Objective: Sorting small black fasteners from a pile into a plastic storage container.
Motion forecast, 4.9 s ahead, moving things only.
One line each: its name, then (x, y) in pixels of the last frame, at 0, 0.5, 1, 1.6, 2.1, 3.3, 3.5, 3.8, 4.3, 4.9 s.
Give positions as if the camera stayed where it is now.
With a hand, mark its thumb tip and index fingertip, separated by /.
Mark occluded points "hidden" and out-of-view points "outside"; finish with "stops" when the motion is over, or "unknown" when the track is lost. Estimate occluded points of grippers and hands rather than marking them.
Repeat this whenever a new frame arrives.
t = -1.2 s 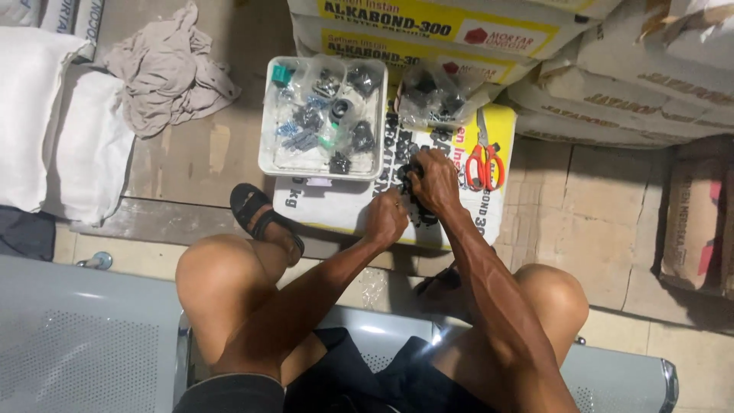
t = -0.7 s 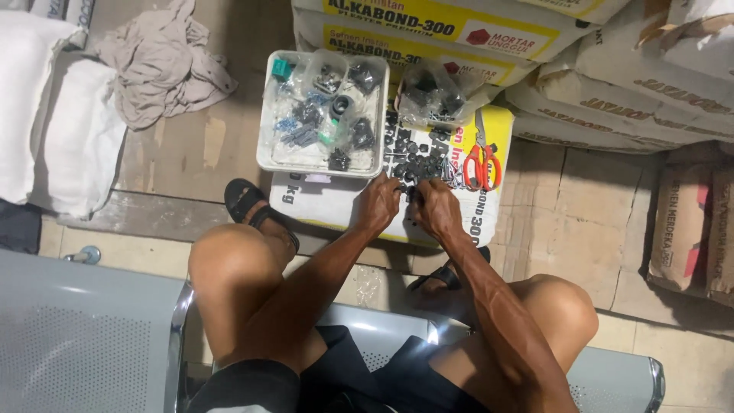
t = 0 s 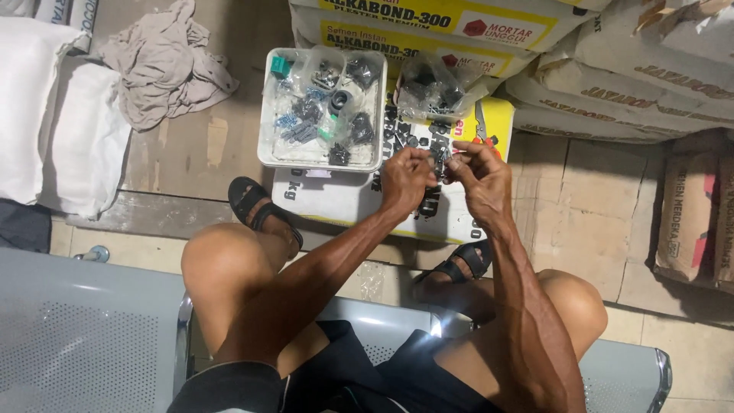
small black plastic fastener: hidden hidden hidden hidden hidden hidden (423, 170) (443, 137) (451, 128) (449, 121)
small silver nail: hidden hidden hidden hidden hidden (444, 172) (443, 171) (467, 154) (463, 154) (462, 150)
left hand: (426, 162)/(428, 158) (423, 142)/(422, 138) (435, 157)/(443, 153) (421, 124)/(423, 127) (417, 102)/(421, 105) (408, 183)/(412, 185) (416, 175)/(420, 172) (436, 142)/(438, 130) (448, 133)/(444, 121) (445, 117)/(446, 118)
right hand: (453, 163)/(454, 146) (445, 165)/(442, 154) (446, 158)/(444, 152) (431, 170)/(434, 167) (388, 181)/(388, 177) (445, 178)/(444, 171) (444, 174)/(444, 165) (475, 157)/(471, 148) (468, 156)/(469, 149) (468, 152)/(467, 144)

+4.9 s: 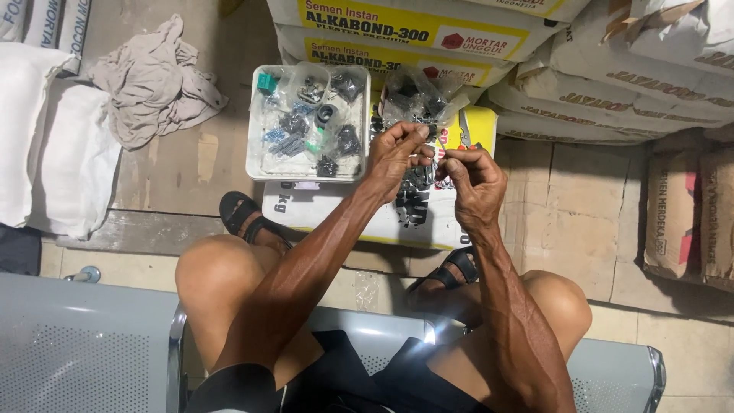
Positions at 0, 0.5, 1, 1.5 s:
small black plastic fastener: (430, 131) (437, 143) (418, 144) hidden
small silver nail: (443, 158) (437, 153) (422, 151) hidden
left hand: (426, 127)/(428, 128) (434, 144)/(438, 143) (413, 146)/(418, 148) (382, 132)/(385, 139)
right hand: (449, 160)/(448, 152) (442, 155)/(440, 149) (423, 152)/(425, 151) (397, 149)/(399, 158)

